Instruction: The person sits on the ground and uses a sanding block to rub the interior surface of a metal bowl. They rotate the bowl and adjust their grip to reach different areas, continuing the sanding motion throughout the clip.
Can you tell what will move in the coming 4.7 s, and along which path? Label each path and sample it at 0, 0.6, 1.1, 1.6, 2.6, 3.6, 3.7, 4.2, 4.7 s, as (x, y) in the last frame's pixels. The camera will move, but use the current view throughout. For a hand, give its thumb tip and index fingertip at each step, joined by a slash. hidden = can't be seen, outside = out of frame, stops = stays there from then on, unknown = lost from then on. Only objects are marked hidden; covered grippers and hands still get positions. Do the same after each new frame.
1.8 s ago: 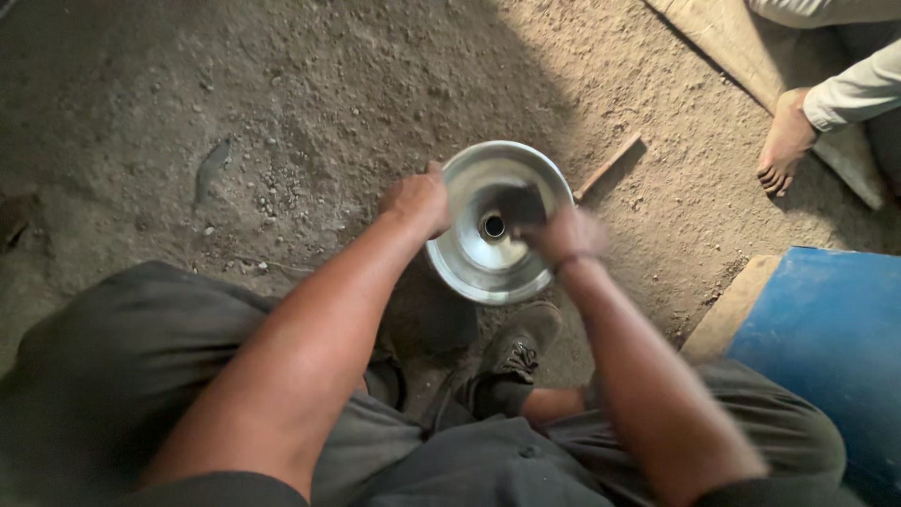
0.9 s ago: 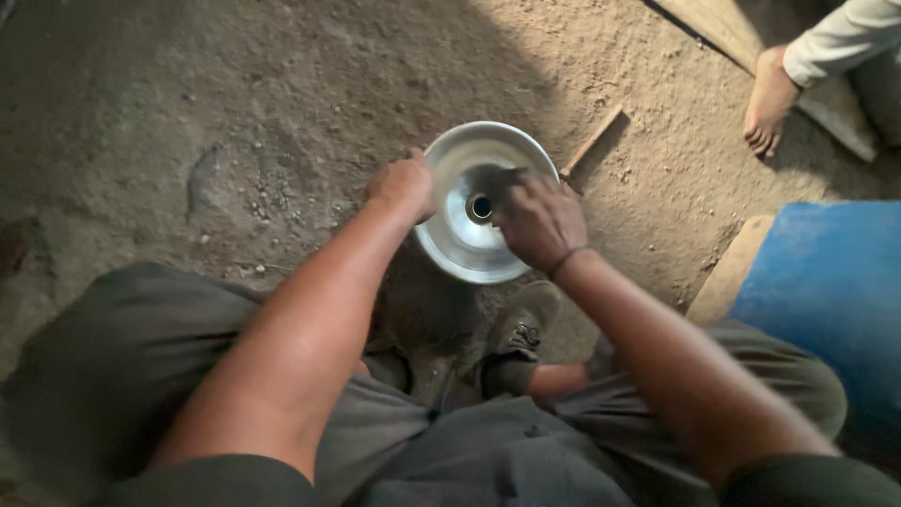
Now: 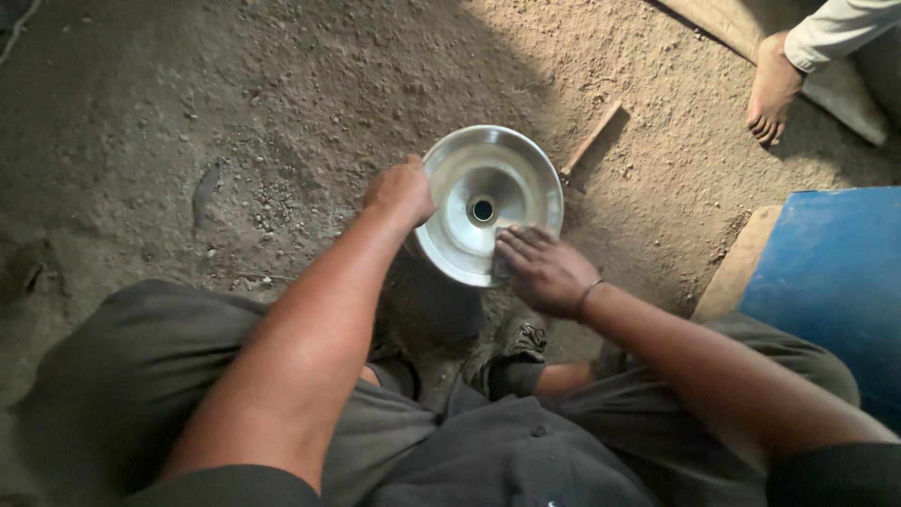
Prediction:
dark sandpaper piece: (507, 255) (469, 260) (441, 228) (432, 215) (430, 233) (449, 242) (440, 231) (441, 217) (441, 218)
left hand: (423, 195)/(411, 169) (429, 177)/(419, 176) (433, 177)/(427, 168) (427, 174)/(419, 164) (417, 178)/(409, 167) (424, 175)/(419, 161) stops
right hand: (512, 279)/(500, 239) (471, 272)/(460, 232) (427, 229)/(447, 182) (421, 222)/(453, 169) (422, 241)/(445, 188) (448, 259)/(451, 223) (440, 240)/(441, 202) (438, 236)/(447, 201) (435, 243)/(448, 206)

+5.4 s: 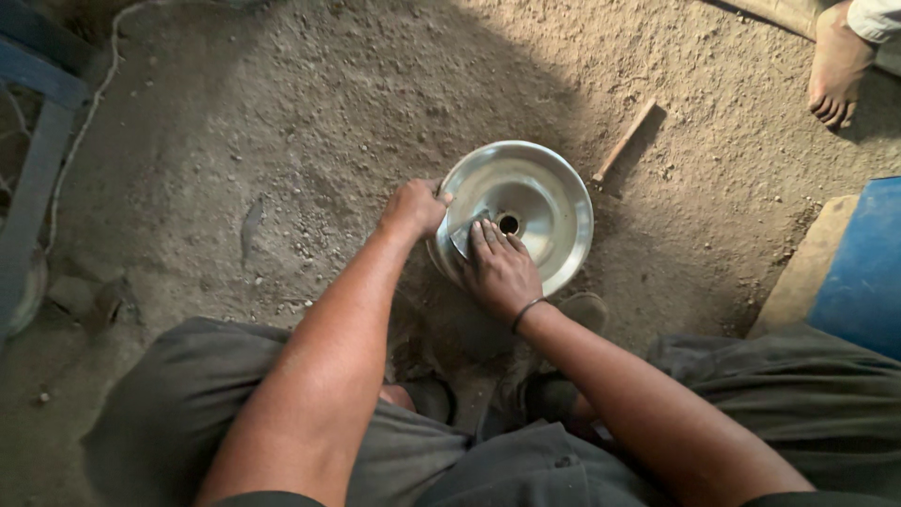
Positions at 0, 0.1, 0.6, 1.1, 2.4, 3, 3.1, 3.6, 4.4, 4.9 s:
round metal bowl with center hole: (511, 221) (511, 222) (511, 223) (511, 222) (510, 222) (507, 218) (507, 215) (496, 217) (486, 226) (488, 228)
dark sandpaper piece: (470, 235) (470, 238) (467, 229) (466, 232) (458, 227) (462, 212) (469, 201) (479, 190) (494, 195) (477, 202)
left hand: (454, 195)/(448, 184) (453, 196)/(451, 184) (451, 195)/(450, 184) (454, 198)/(450, 187) (451, 195)/(445, 187) (449, 186)/(440, 183) (445, 187)/(438, 185) (484, 199)/(467, 125) (484, 204)/(498, 130) (474, 218)/(462, 132)
right hand: (463, 262)/(478, 223) (463, 262)/(478, 223) (456, 248)/(474, 209) (455, 251)/(474, 206) (474, 240)/(470, 189) (443, 238)/(472, 186) (442, 235)/(475, 183) (527, 204)/(581, 172) (517, 221)/(569, 186) (520, 225)/(572, 189)

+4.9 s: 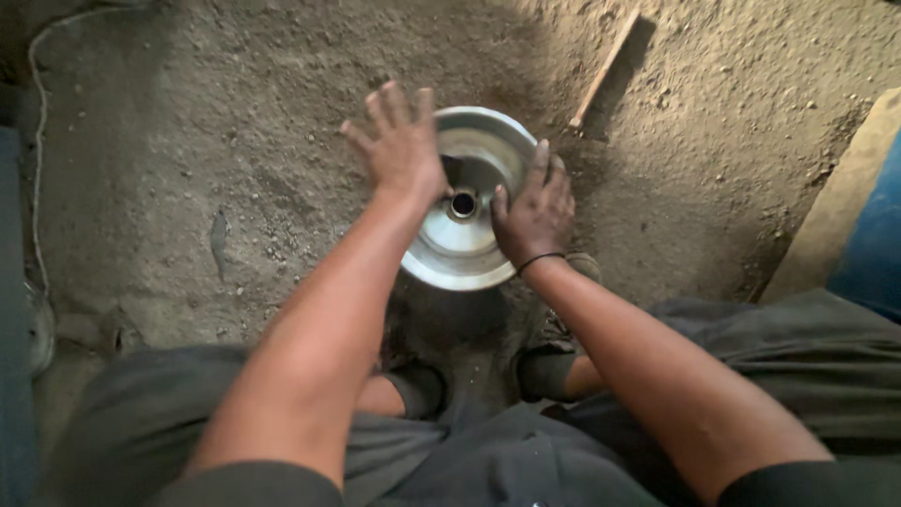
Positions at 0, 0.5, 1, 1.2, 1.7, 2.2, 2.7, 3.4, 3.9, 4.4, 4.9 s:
dark sandpaper piece: (448, 172) (412, 191) (463, 161) (414, 182) (430, 170) (421, 174) (414, 189) (441, 158) (438, 161) (426, 175) (426, 192)
left hand: (449, 190)/(417, 97) (432, 207)/(347, 152) (444, 181)/(456, 91) (436, 196)/(370, 128) (442, 190)/(377, 124) (437, 193)/(363, 126) (434, 204)/(370, 145) (450, 174)/(392, 103) (450, 182)/(386, 114) (442, 190)/(376, 124) (445, 211)/(379, 138)

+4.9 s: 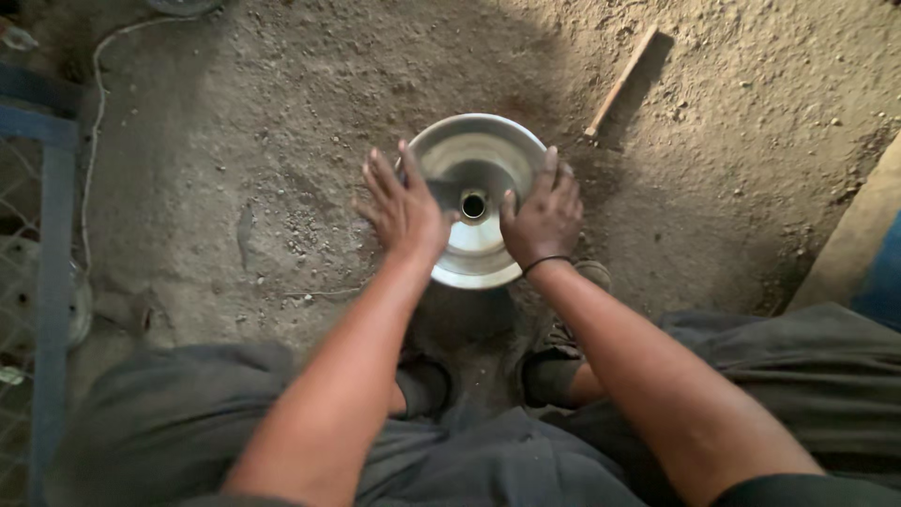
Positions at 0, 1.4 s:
dark sandpaper piece: (442, 194) (456, 177)
left hand: (459, 214)/(399, 141) (438, 161)/(434, 149)

